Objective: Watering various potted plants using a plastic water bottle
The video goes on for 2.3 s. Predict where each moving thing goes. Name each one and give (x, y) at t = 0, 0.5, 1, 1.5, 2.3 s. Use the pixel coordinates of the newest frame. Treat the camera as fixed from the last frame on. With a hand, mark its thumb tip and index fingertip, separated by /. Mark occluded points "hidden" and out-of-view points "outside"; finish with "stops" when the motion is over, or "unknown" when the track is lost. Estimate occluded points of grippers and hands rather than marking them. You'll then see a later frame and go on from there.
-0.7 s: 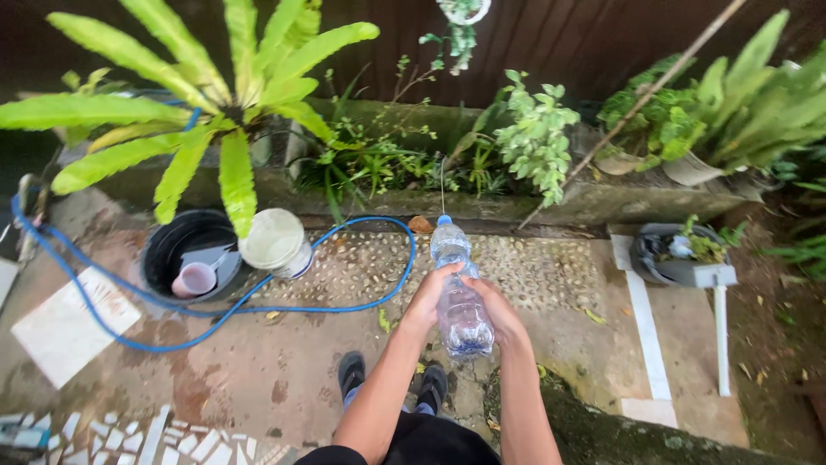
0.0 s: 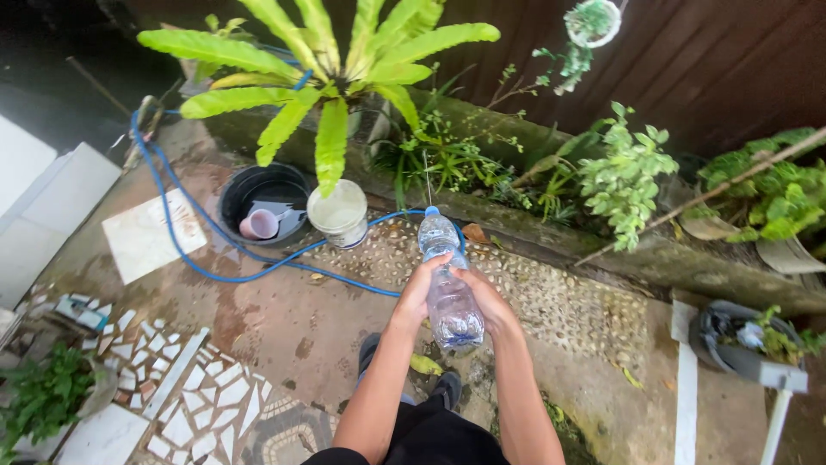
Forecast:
clear plastic water bottle with blue cap: (449, 283) (443, 276) (488, 286) (540, 313) (588, 349)
left hand: (456, 254)/(459, 266) (449, 247)/(450, 259) (498, 261)/(498, 273) (559, 290)/(554, 301) (619, 330)/(610, 338)
right hand: (449, 263)/(460, 265) (443, 260)/(444, 261) (491, 267)/(491, 271) (549, 295)/(546, 301) (605, 341)/(613, 351)

